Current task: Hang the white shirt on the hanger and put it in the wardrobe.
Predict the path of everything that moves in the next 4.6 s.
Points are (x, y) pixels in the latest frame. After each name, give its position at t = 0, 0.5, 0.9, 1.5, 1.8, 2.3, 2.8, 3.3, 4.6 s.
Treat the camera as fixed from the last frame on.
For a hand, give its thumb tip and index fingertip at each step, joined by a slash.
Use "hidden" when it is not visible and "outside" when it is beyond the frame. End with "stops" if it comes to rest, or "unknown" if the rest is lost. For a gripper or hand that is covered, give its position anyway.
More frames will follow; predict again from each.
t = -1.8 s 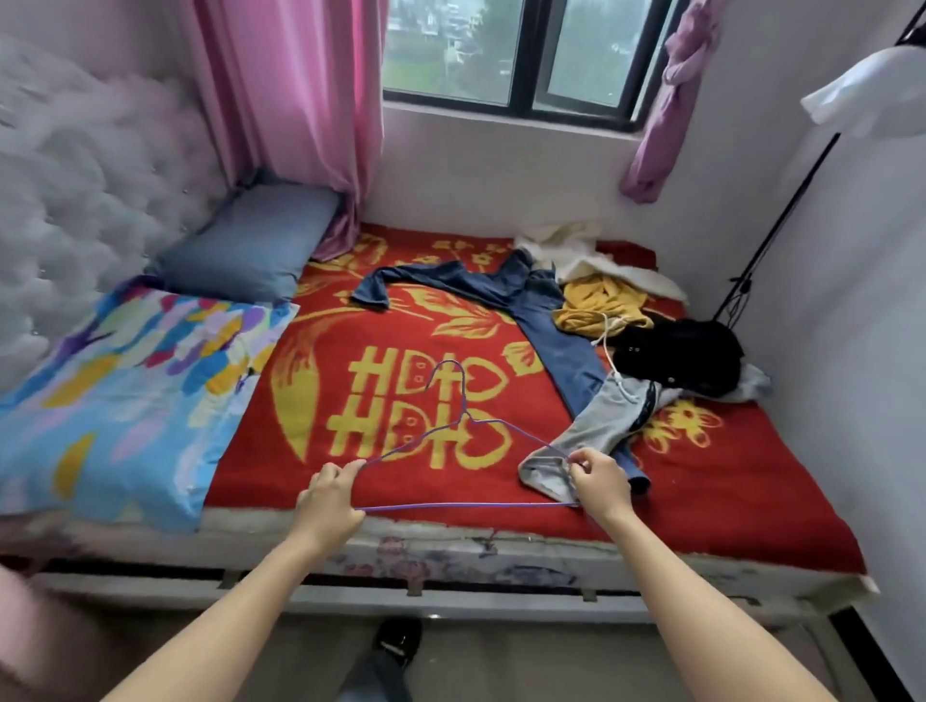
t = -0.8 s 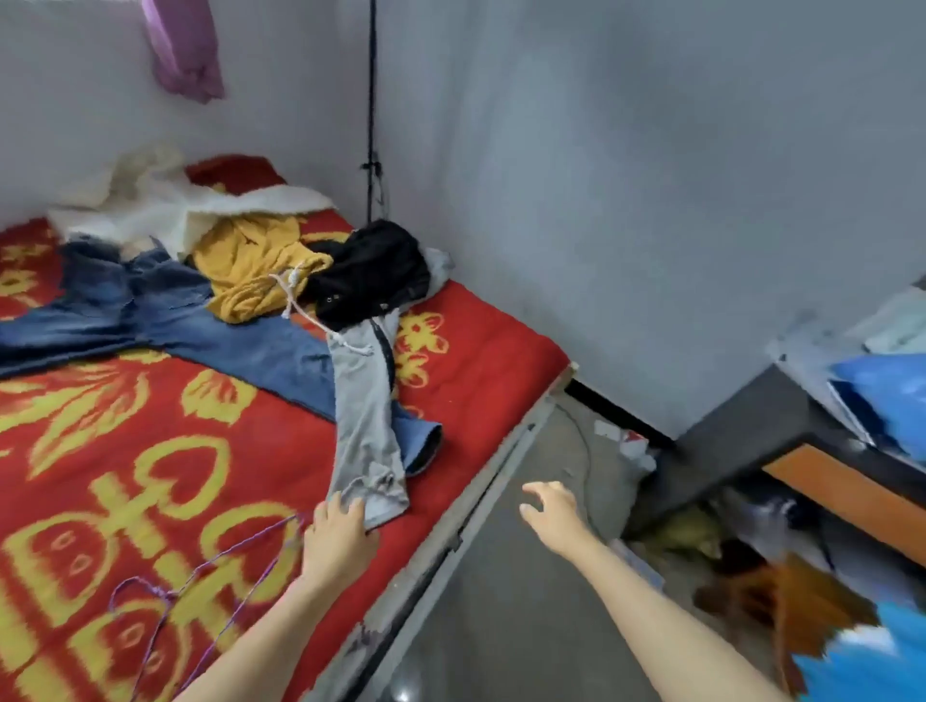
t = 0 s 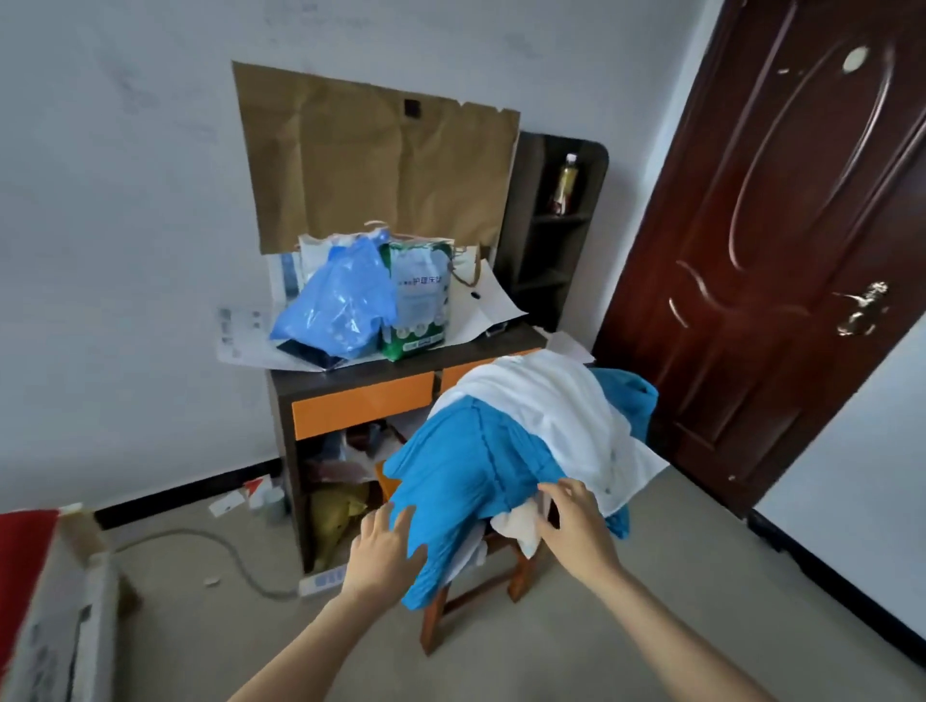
white shirt: (557, 412) (557, 412) (547, 401) (460, 404) (501, 374) (454, 341) (221, 534) hidden hidden
left hand: (423, 534)/(412, 491) (509, 446)/(497, 375) (525, 429)/(513, 369) (522, 492)/(469, 422) (505, 455)/(459, 405) (367, 415)/(378, 432) (88, 592)/(78, 615) unknown
right hand: (535, 509)/(537, 476) (557, 447)/(601, 395) (592, 396)/(586, 398) (552, 347)/(538, 325) (626, 299)/(622, 272) (543, 239)/(538, 221) (313, 277)/(304, 255) outside unknown

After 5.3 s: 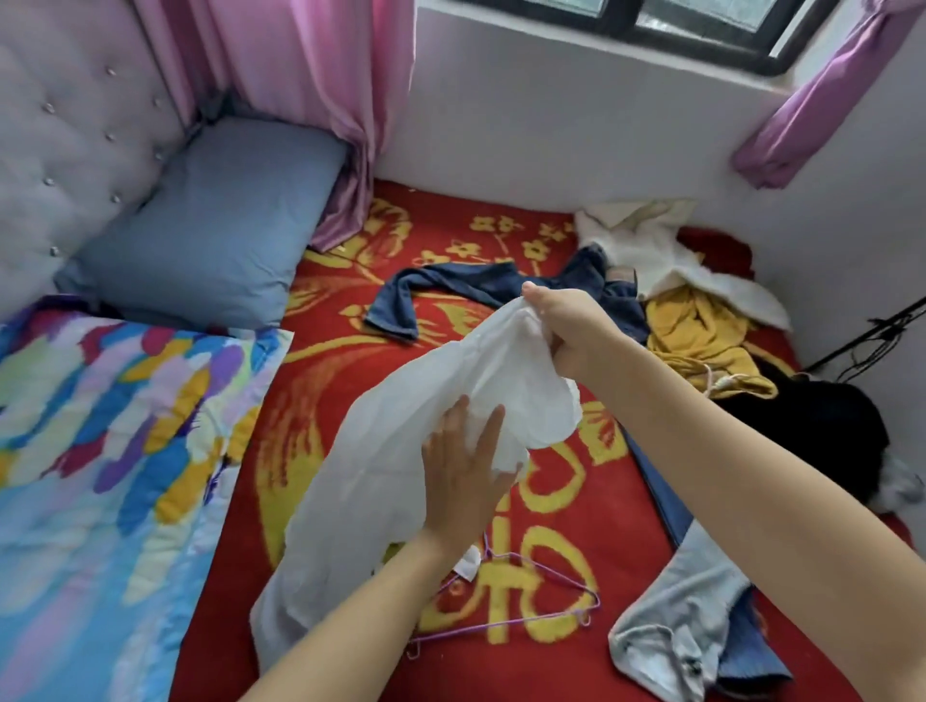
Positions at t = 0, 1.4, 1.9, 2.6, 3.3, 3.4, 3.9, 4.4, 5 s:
white shirt: (405, 456) (535, 495) (575, 446) (590, 452) (564, 467) (563, 479) (558, 488) (512, 414) (488, 487)
left hand: (522, 453)/(501, 397) (462, 388)/(422, 393) (475, 292)/(424, 288) (420, 226)/(379, 214) (357, 239)/(385, 236) (454, 277)/(417, 282) (419, 364)/(435, 366) (362, 273)/(356, 281) (353, 484)/(353, 509)
right hand: (515, 287)/(524, 307) (889, 195)/outside outside outside (853, 313)/(874, 333) (850, 334)/(863, 353) (828, 305)/(815, 301) (687, 225)/(707, 243) (522, 554)/(519, 545)

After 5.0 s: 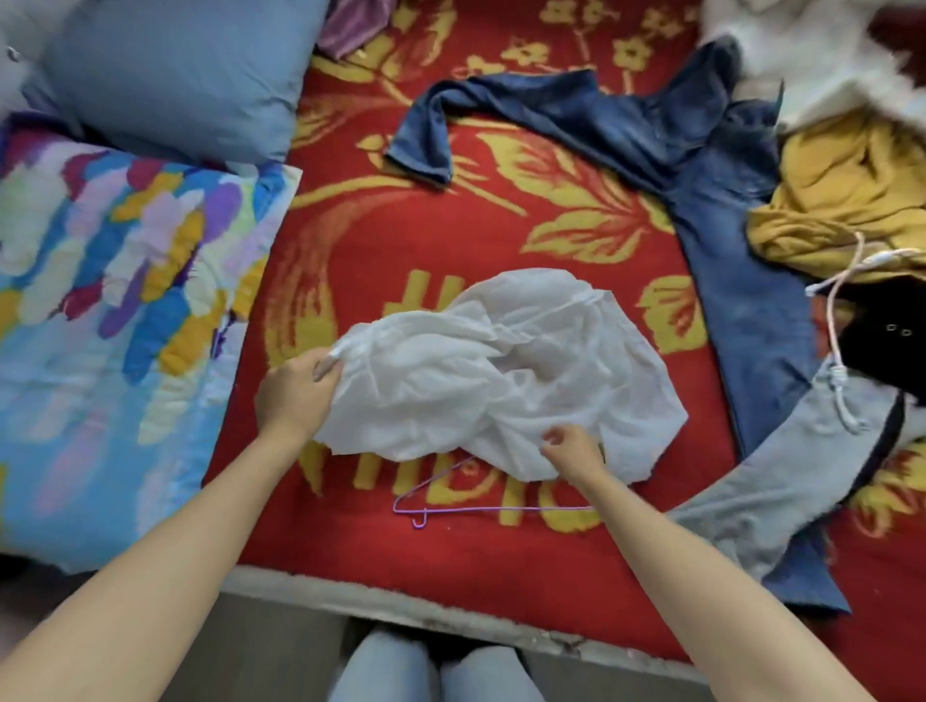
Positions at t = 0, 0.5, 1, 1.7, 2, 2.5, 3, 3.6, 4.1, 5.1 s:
purple wire hanger: (499, 489) (499, 489) (499, 515) (552, 359) (623, 205) (580, 14) hidden hidden hidden hidden
white shirt: (506, 376) (502, 378) (504, 397) (472, 456) (436, 499) (360, 518) (263, 342) (199, 308) (230, 223) (426, 78)
left hand: (332, 360)/(329, 389) (350, 445)/(347, 467) (345, 464)/(346, 490) (225, 287)/(234, 263) outside unknown
right hand: (542, 452)/(542, 440) (564, 568)/(586, 508) (547, 561)/(570, 522) (656, 463)/(709, 348) (698, 386)/(845, 241) (625, 324)/(868, 106) unknown

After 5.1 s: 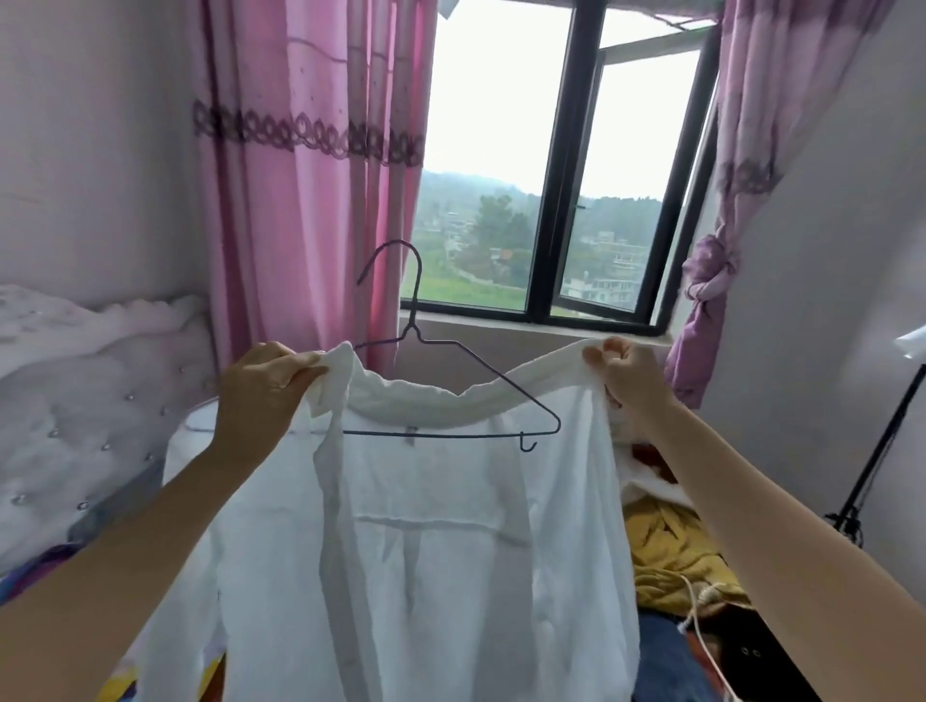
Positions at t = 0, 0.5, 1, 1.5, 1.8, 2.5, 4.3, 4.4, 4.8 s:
purple wire hanger: (405, 384) (365, 317) (363, 318) (135, 466) hidden hidden hidden hidden hidden
white shirt: (412, 528) (393, 469) (368, 474) (243, 661) hidden hidden hidden hidden hidden
left hand: (317, 368)/(314, 354) (268, 326)/(266, 323) (258, 311)/(245, 301) outside unknown
right hand: (585, 346)/(588, 350) (510, 329)/(504, 333) (480, 298)/(515, 317) (323, 405)/(354, 433) outside unknown

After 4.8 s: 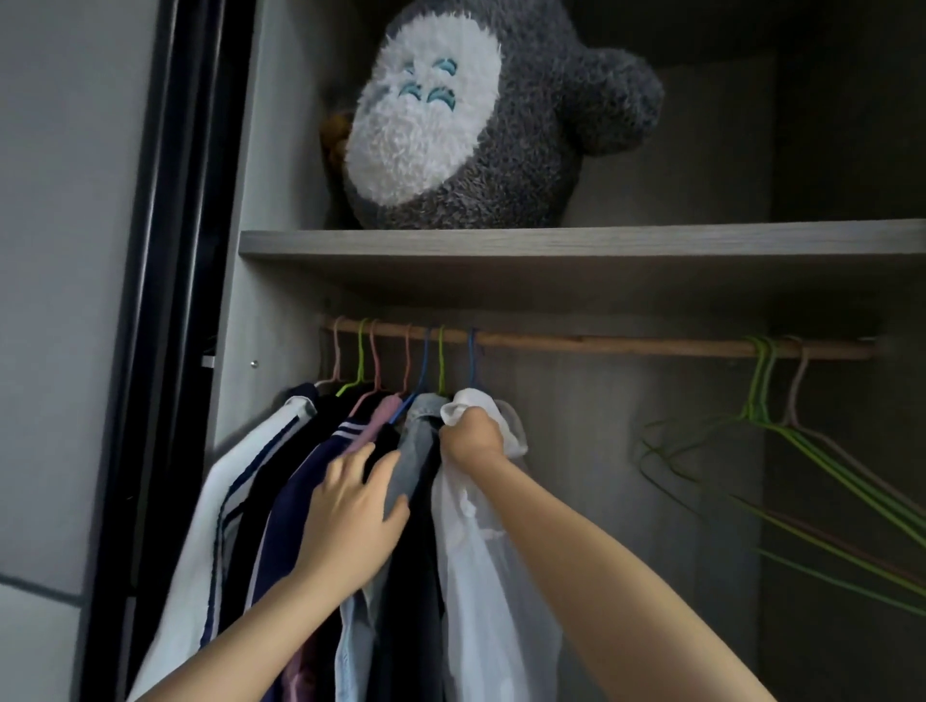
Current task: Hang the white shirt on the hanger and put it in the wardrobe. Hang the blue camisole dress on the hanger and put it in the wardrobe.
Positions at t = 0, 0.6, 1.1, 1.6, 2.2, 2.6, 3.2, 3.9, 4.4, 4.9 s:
lime green hanger: (781, 478) (781, 478) (763, 469) (733, 469) hidden hidden hidden hidden hidden hidden
left hand: (397, 512)/(387, 468) (559, 532)/(554, 509) (589, 572)/(582, 557) (591, 599)/(565, 518) outside unknown
right hand: (452, 428)/(454, 424) (820, 466)/(833, 451) (851, 480)/(853, 477) (829, 497)/(850, 529) unknown

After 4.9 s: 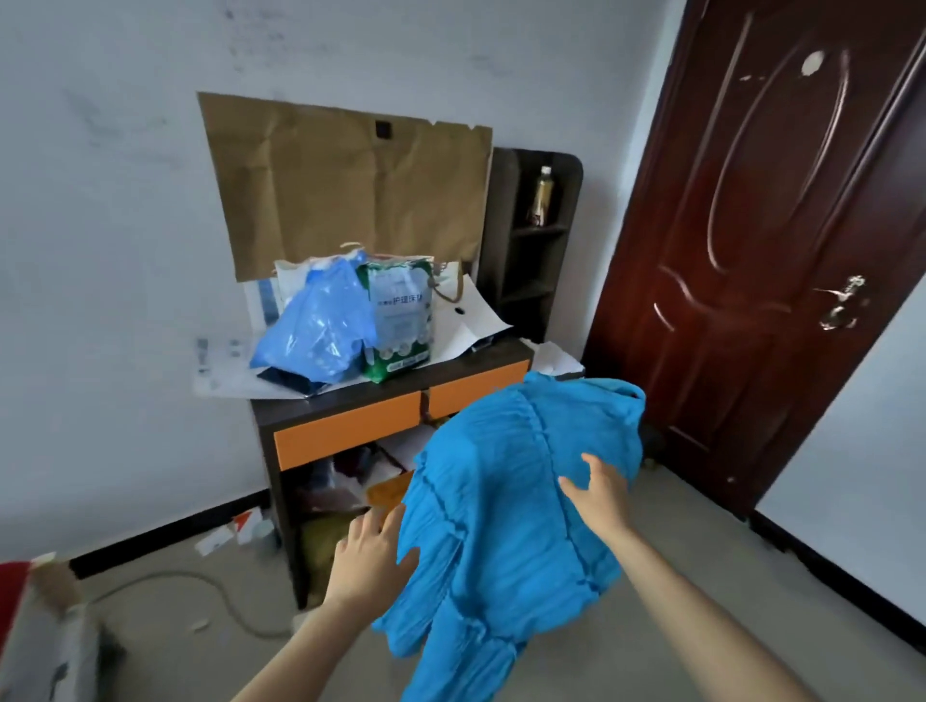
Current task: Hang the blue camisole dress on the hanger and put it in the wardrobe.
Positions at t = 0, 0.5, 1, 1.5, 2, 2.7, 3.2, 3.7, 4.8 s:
blue camisole dress: (506, 507) (508, 499) (525, 507) (501, 537) (332, 649) hidden hidden outside hidden
left hand: (419, 536)/(402, 491) (411, 507)/(393, 470) (490, 460)/(457, 402) (463, 530)/(459, 431) (264, 575)/(238, 577) unknown
right hand: (560, 480)/(583, 459) (558, 437)/(573, 439) (552, 408)/(572, 422) (451, 487)/(456, 492) (315, 527)/(322, 530) unknown

